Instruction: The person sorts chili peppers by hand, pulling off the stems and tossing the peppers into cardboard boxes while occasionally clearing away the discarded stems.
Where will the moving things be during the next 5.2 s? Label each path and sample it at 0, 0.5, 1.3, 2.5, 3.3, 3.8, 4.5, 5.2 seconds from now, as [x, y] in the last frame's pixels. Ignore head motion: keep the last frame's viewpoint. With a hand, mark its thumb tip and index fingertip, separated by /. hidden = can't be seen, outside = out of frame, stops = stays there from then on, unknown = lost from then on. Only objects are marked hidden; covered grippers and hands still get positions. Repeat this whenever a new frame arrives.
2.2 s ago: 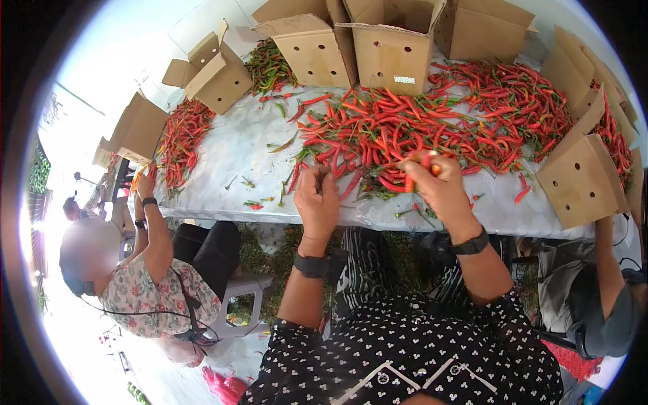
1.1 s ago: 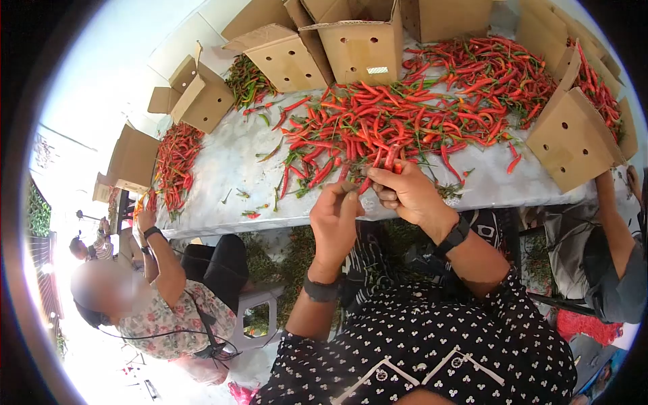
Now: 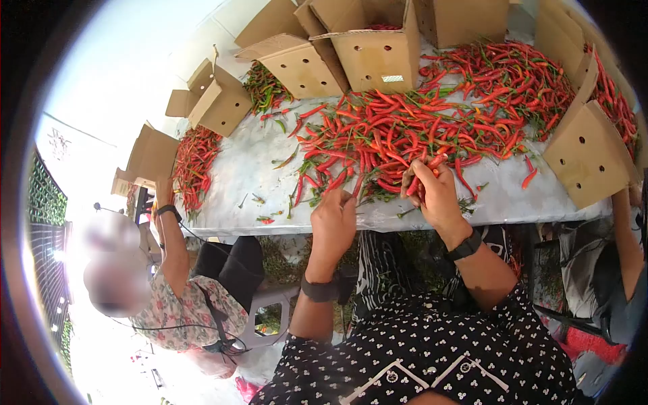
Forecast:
bunch of red chili peppers: [425, 172] [380, 169] [398, 177] [451, 185] [386, 176] [389, 169] [389, 181] [395, 163]
single red chili pepper: [357, 186] [349, 188] [373, 193] hidden hidden hidden hidden hidden
left hand: [353, 202]/[347, 200] [342, 207]/[340, 202] [370, 214]/[365, 204] [328, 182]/[322, 182] [358, 170]/[362, 170] [353, 182]/[351, 157] [351, 187]/[350, 189] [357, 190]/[353, 187]
right hand: [417, 161]/[413, 170] [358, 176]/[358, 176] [378, 185]/[378, 187] [430, 193]/[425, 192] [369, 188]/[375, 195] [373, 176]/[369, 174] [369, 182]/[371, 180] [376, 175]/[378, 171]

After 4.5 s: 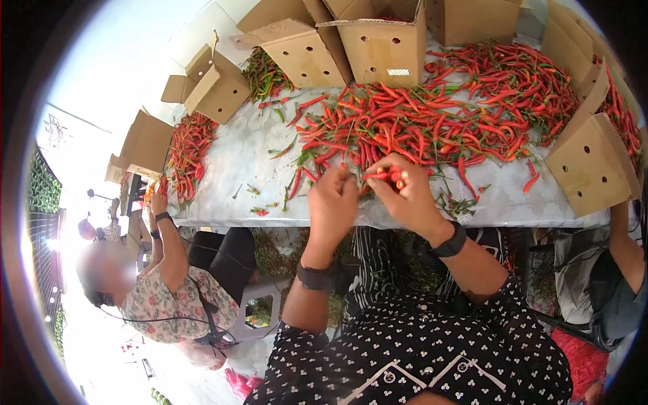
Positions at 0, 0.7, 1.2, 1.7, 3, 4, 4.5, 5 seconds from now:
bunch of red chili peppers: [393, 177] [400, 159] [407, 169] [400, 169] hidden hidden hidden hidden
bunch of red chili peppers: hidden hidden hidden hidden hidden [377, 136] [378, 159] [403, 170]
left hand: [352, 182]/[351, 183] [358, 185]/[354, 182] [355, 189]/[346, 174] [346, 175]/[336, 174] [327, 173]/[323, 170] [382, 165]/[380, 157] [364, 161]/[364, 155] [354, 175]/[361, 179]
right hand: [372, 177]/[374, 176] [380, 170]/[381, 167] [375, 179]/[378, 178] [391, 156]/[389, 157] outside [392, 142]/[389, 143] [384, 159]/[377, 159] [398, 158]/[384, 156]

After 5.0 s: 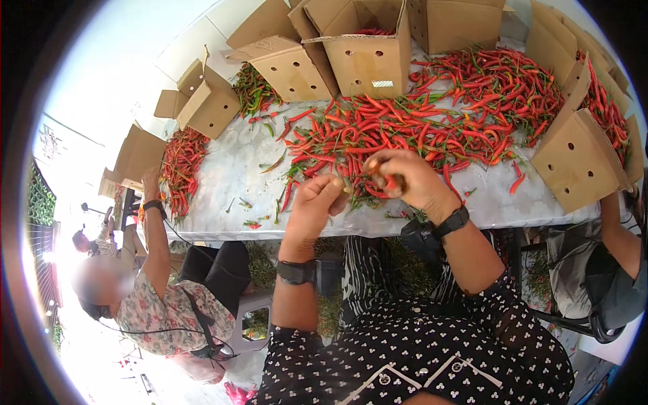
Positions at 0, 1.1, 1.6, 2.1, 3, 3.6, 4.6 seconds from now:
bunch of red chili peppers: [388, 179] [390, 151] [414, 147] [407, 158] [421, 152] [397, 166] [386, 159]
left hand: [340, 186]/[347, 190] [357, 165]/[358, 152] [354, 162]/[349, 154] [360, 166]/[355, 161] [377, 161]/[380, 151] [341, 140]/[341, 135] [367, 159]/[366, 151]
right hand: [382, 167]/[369, 166] [381, 148]/[379, 150] [419, 125]/[415, 133] [398, 134]/[396, 139] [424, 121]/[418, 130] [386, 143]/[384, 148] [368, 168]/[369, 163]

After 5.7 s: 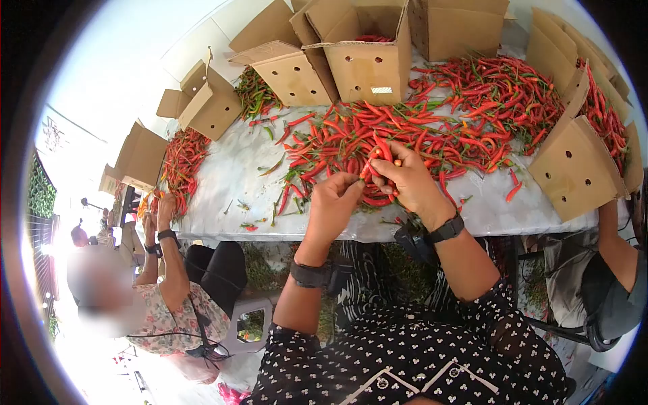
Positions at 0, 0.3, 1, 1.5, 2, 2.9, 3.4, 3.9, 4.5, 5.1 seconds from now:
bunch of red chili peppers: [384, 157] [376, 171] [397, 160] [408, 155] [402, 162] [385, 166] [383, 171] [390, 161] [376, 165] [399, 155]
left hand: [361, 184]/[362, 186] [345, 174]/[341, 178] [348, 180]/[342, 181] [327, 185]/[322, 185] [370, 202]/[362, 189] [356, 178]/[356, 168] [357, 167]/[357, 165] [351, 176]/[344, 173] [356, 182]/[353, 175] [317, 170]/[318, 180]
right hand: [374, 162]/[374, 161] [363, 174]/[366, 168] [385, 153]/[382, 153] [410, 134]/[402, 139] [398, 140]/[393, 144] [377, 156]/[373, 159] [371, 161]/[370, 164] [377, 155]/[376, 157] [361, 173]/[363, 170] [378, 156]/[381, 155]

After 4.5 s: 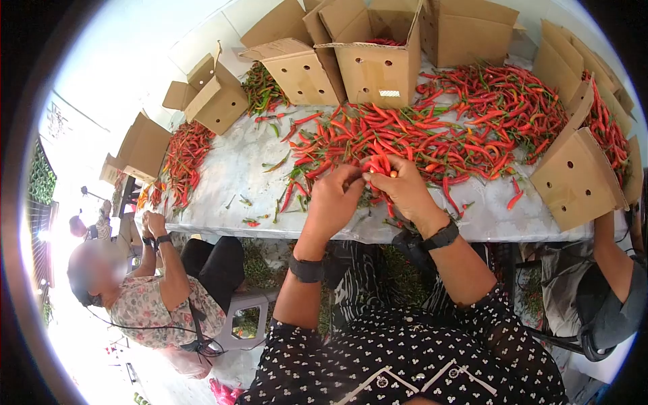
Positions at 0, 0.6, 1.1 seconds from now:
bunch of red chili peppers: [382, 167] [405, 158] [378, 178]
left hand: [362, 183]/[359, 176] [323, 169]/[323, 178] [350, 177]/[349, 162]
right hand: [367, 174]/[369, 171] [385, 158]/[388, 157] [364, 180]/[360, 177]

